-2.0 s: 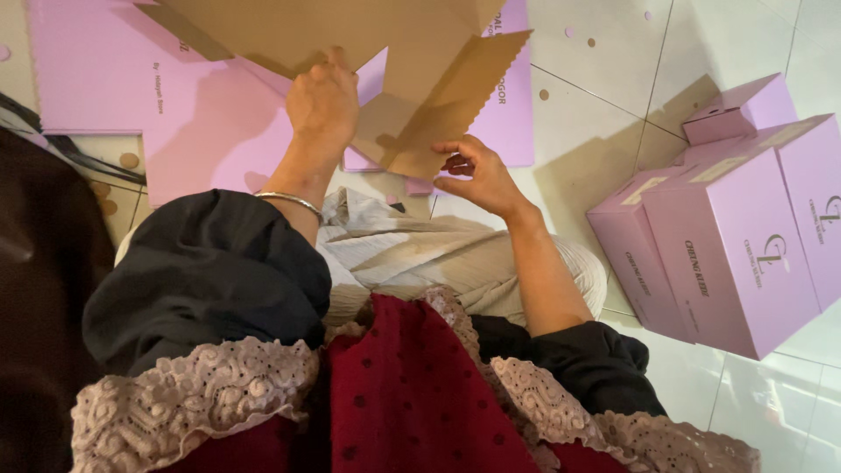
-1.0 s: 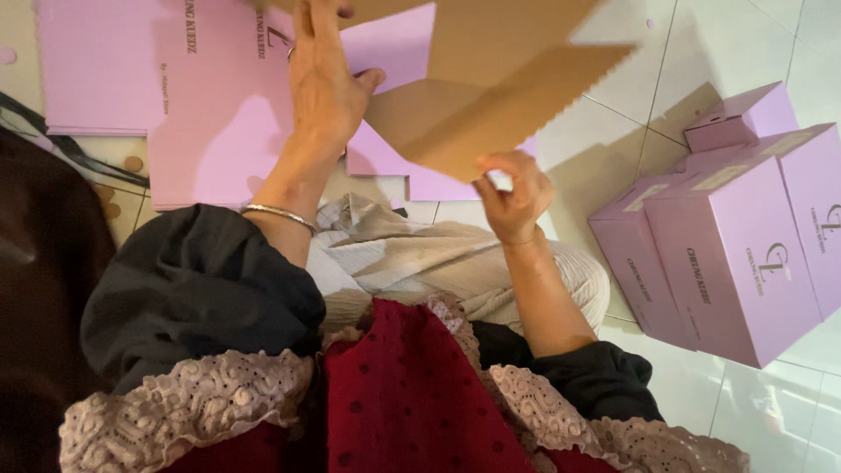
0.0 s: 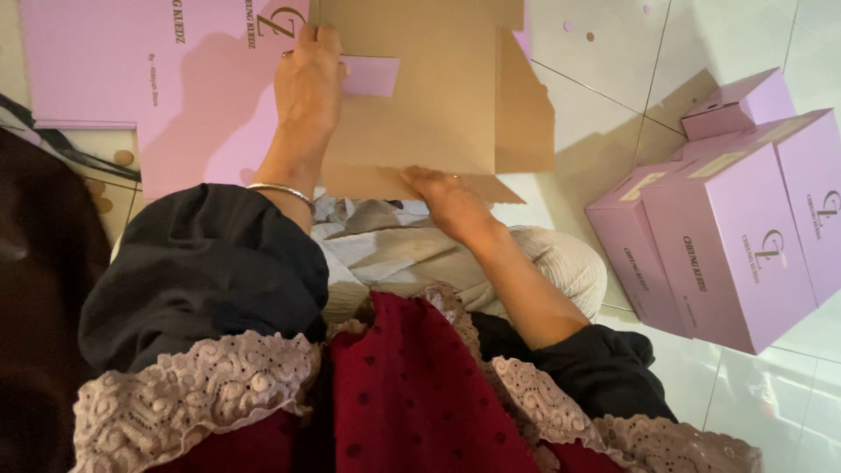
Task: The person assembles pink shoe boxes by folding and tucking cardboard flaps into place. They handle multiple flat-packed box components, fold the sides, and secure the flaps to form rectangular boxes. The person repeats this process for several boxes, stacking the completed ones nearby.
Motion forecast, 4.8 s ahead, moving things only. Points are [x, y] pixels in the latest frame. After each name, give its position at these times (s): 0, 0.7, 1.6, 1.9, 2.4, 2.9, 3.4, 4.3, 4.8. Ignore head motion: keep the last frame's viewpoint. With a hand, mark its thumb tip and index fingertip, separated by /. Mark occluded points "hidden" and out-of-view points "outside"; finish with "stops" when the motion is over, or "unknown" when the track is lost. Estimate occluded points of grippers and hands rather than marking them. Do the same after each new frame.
pink and brown cardboard box blank: [427, 79] [463, 74] [462, 76] [460, 74] [456, 63] [438, 76] [425, 88] [438, 76] [443, 61]
left hand: [341, 57]/[335, 35] [367, 100]/[388, 82] [391, 136]/[385, 111] [384, 126]/[356, 98] [381, 97]/[348, 88] [367, 93]/[324, 62] [361, 109]/[307, 74] [353, 100]/[302, 56] [280, 57]/[273, 43]
right hand: [432, 192]/[403, 168] [482, 149]/[478, 121] [494, 171]/[497, 116] [555, 173]/[596, 74] [503, 132]/[502, 128] [486, 131]/[483, 146] [479, 142]/[481, 166] [485, 146]/[491, 156] [501, 164]/[498, 151]

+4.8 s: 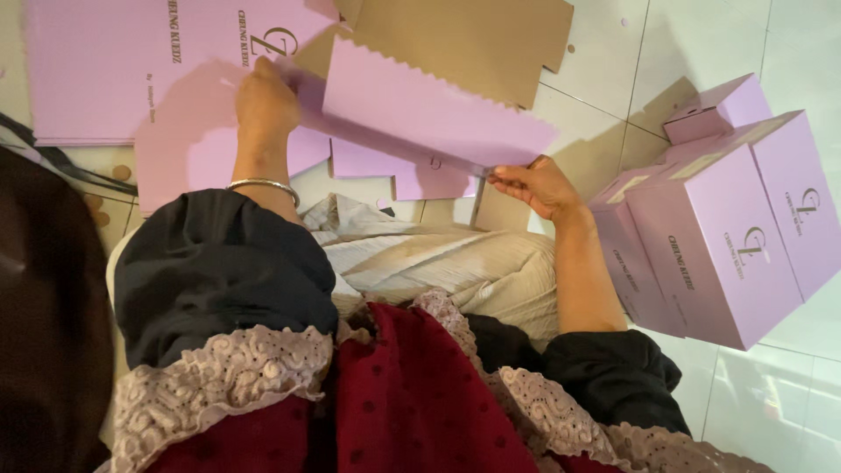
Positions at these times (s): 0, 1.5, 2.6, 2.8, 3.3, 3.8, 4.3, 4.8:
pink and brown cardboard box blank: [440, 72] [457, 77] [445, 83] [442, 85] [387, 64] [358, 53] [375, 59] [395, 68]
left hand: [288, 73]/[281, 61] [364, 98]/[351, 89] [381, 100]/[360, 59] [416, 152]/[420, 106] [365, 105]/[359, 104] [320, 104]/[307, 91] [336, 122]/[338, 110] [342, 118]/[350, 107]
right hand: [498, 167]/[495, 155] [510, 141]/[518, 136] [463, 155]/[464, 137] [455, 159]/[454, 152] [553, 141]/[549, 92] [521, 139]/[519, 130] [517, 112]/[516, 111] [490, 142]/[492, 133]

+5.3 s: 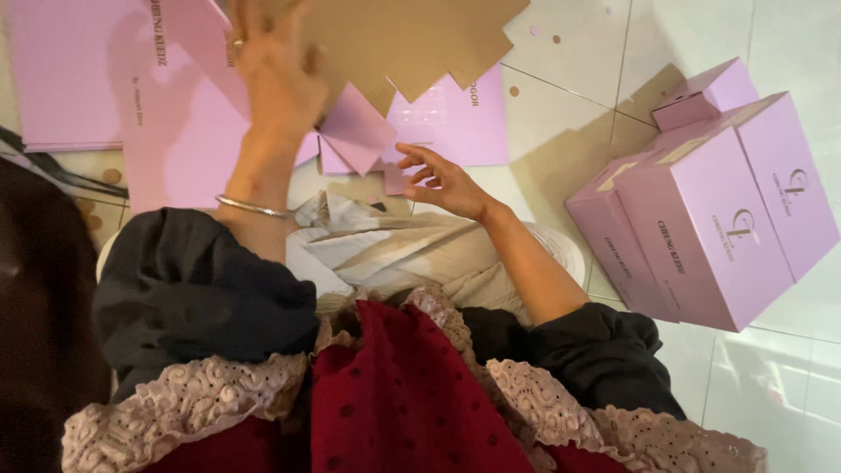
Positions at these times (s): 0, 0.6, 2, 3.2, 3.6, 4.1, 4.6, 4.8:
pink and brown cardboard box blank: [374, 46] [361, 39] [322, 70] [321, 107] [323, 107] [323, 100] [321, 83] [314, 67]
left hand: [321, 50]/outside [348, 127]/[351, 113] [381, 144]/[384, 130] [357, 180]/[369, 165] [357, 205]/[375, 153] [388, 136]/[360, 128] [403, 122]/[372, 103] [429, 140]/[397, 127]
right hand: [408, 194]/[402, 151] [430, 163]/[428, 141] [398, 223]/[375, 170] [427, 186]/[443, 165] [436, 172]/[445, 150] [465, 146]/[458, 125] [447, 125]/[459, 129] [456, 118]/[466, 126]

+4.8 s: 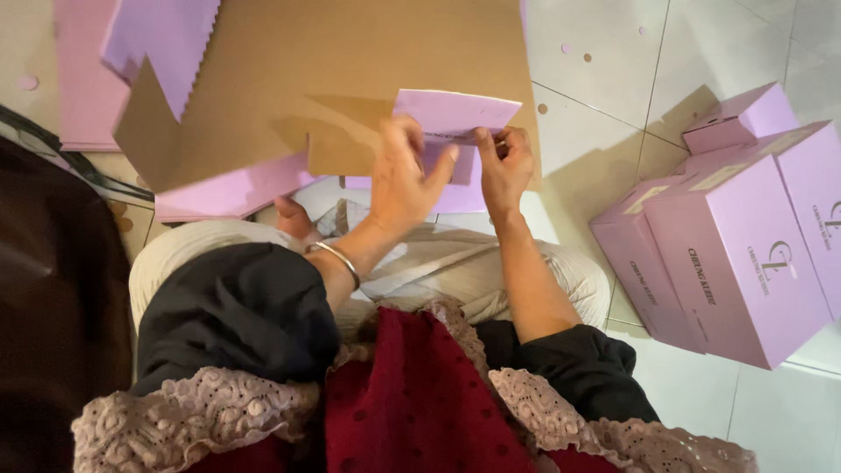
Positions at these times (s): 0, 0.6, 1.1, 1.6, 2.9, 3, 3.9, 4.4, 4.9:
pink and brown cardboard box blank: [342, 72] [316, 73] [294, 73] [318, 81] [290, 84] [299, 84] [499, 124] [473, 121] [494, 80]
left hand: [452, 151]/[419, 136] [432, 129]/[429, 135] [401, 112]/[403, 131] [423, 124]/[425, 140] [416, 109]/[423, 117] [422, 117]/[427, 129] [349, 78]/[356, 47] [339, 99]/[340, 43] [357, 51]/outside
right hand: [479, 130]/[488, 138] [472, 134]/[476, 135] [437, 171]/[445, 146] [447, 152]/[432, 187] [514, 127]/[502, 135] [508, 130]/[506, 123] [593, 113]/[591, 94] [546, 167]/[545, 147] [541, 163]/[531, 158]

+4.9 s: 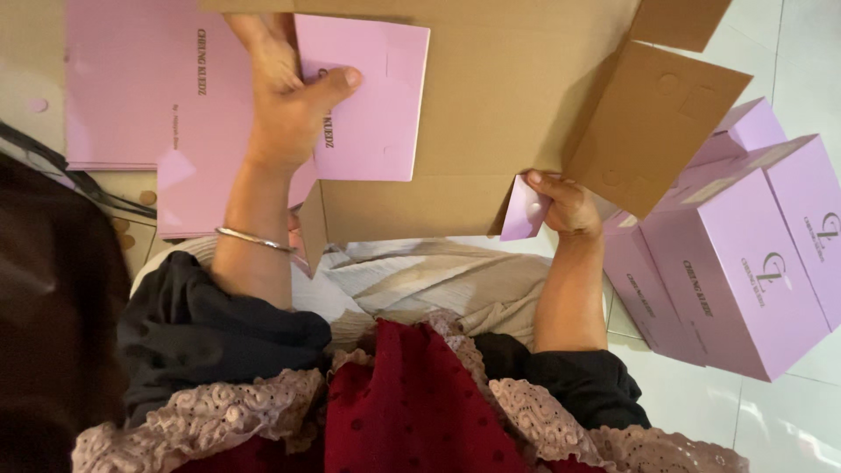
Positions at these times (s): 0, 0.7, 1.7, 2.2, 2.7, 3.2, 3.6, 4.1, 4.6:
pink and brown cardboard box blank: [486, 99] [488, 91] [456, 123] [423, 137] [406, 135] [395, 142] [395, 140] [414, 117] [414, 65]
left hand: [352, 74]/outside [338, 77]/outside [294, 9]/[322, 23] outside/[205, 0] outside outside [88, 3]/outside outside [390, 113]/[393, 113]
right hand: [535, 177]/[525, 173] [532, 183]/[520, 180] [548, 187]/[548, 167] [538, 194]/[547, 151] [533, 195]/[538, 157] [526, 198]/[526, 165] [525, 196]/[529, 156] [556, 148]/[566, 136] [578, 137]/[592, 117]

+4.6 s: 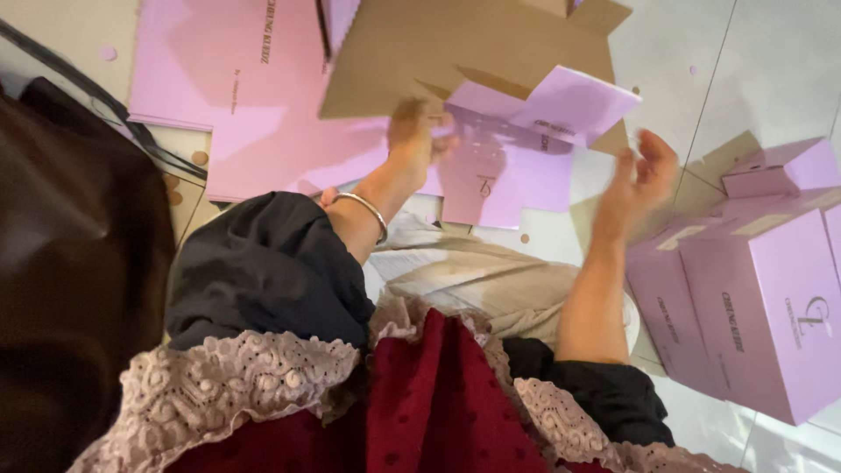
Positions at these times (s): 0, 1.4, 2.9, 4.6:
pink and brown cardboard box blank: [467, 59] [508, 95] [511, 88] [497, 103]
left hand: [435, 106]/[437, 106] [383, 120]/[408, 89] [404, 119]/[408, 68] [374, 58]/[365, 54]
right hand: [625, 153]/[643, 134] [438, 168]/[419, 140] [436, 128]/[438, 129] [581, 177]/[581, 168]

